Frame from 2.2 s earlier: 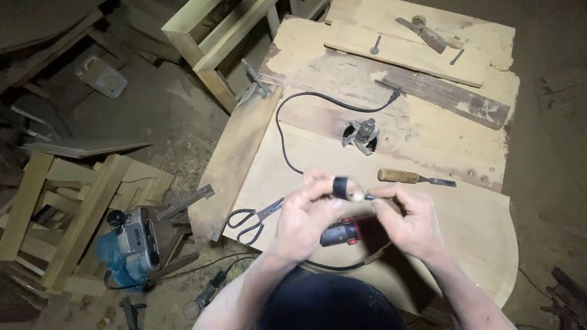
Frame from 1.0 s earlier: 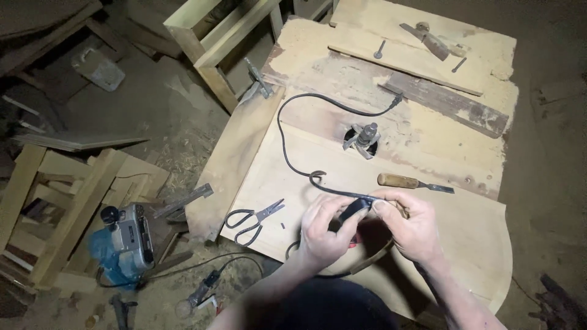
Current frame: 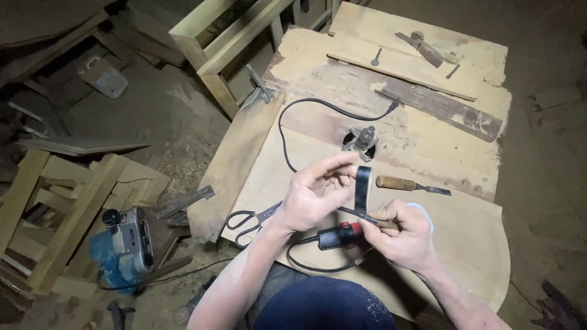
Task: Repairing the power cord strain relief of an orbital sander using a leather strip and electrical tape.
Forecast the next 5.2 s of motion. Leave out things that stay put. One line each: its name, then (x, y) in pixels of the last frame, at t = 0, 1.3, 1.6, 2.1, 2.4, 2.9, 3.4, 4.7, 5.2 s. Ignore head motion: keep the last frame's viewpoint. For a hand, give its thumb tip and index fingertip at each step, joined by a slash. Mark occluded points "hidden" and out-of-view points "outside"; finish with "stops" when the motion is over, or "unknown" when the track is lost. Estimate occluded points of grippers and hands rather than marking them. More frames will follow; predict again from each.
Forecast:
roll of black electrical tape: (362, 187) (359, 195) (358, 197) (345, 217) (340, 203) (355, 203) (345, 224) (329, 219) (323, 225)
black power cord with leather strip: (363, 216) (347, 211) (358, 188) (355, 200) (354, 222) (345, 227) (352, 197) (336, 206) (330, 213)
left hand: (350, 188)/(354, 153) (353, 199)/(354, 200) (339, 185)/(333, 181) (352, 230)/(347, 229) (339, 219)/(347, 195) (358, 198)/(357, 211) (354, 235)/(343, 211) (324, 204)/(326, 199) (317, 210)/(329, 207)
right hand: (364, 219)/(382, 226) (358, 215)/(362, 214) (374, 195)/(383, 191) (364, 206)/(364, 204) (357, 223)/(364, 228) (353, 233)/(353, 224) (363, 206)/(359, 211) (336, 213)/(333, 207) (331, 226)/(327, 211)

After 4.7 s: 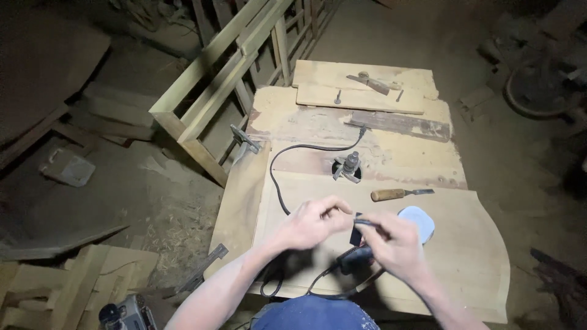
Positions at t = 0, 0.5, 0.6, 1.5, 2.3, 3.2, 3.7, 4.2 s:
roll of black electrical tape: (356, 234) (353, 240) (353, 234) (358, 249) (341, 252) (353, 244) (368, 260) (359, 238)
black power cord with leather strip: (358, 221) (361, 225) (358, 224) (347, 232) (362, 237) (349, 227) (361, 250) (369, 251)
left hand: (348, 222)/(346, 217) (349, 226)/(358, 220) (347, 224)/(355, 219) (341, 234)/(347, 232) (348, 235)/(355, 231) (340, 226)/(349, 224) (342, 241)/(352, 243) (354, 247)/(362, 245)
right hand: (360, 227)/(356, 222) (359, 239)/(353, 226) (354, 243)/(344, 225) (359, 253)/(347, 255) (336, 256)/(334, 268) (354, 252)/(349, 254) (386, 257)/(373, 249) (357, 234)/(354, 225)

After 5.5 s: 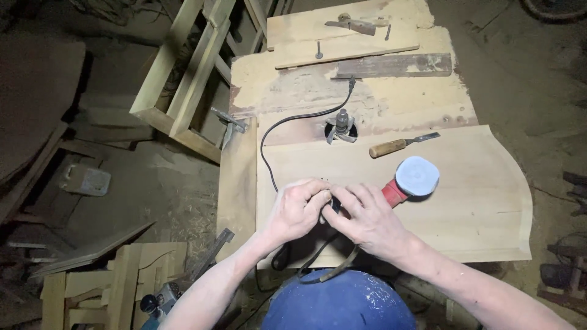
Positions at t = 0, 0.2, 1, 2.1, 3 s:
roll of black electrical tape: (332, 207) (331, 221) (391, 191) (340, 188) hidden
black power cord with leather strip: (330, 194) (335, 196) (356, 212) (346, 194) (349, 186)
left hand: (329, 191)/(336, 191) (332, 194)/(338, 192) (349, 212)/(353, 212) (339, 200)/(341, 197) (341, 204)/(339, 210)
right hand: (340, 206)/(324, 205) (342, 222)/(328, 219) (388, 177)/(384, 175) (353, 195)/(347, 189) (355, 169)/(350, 176)

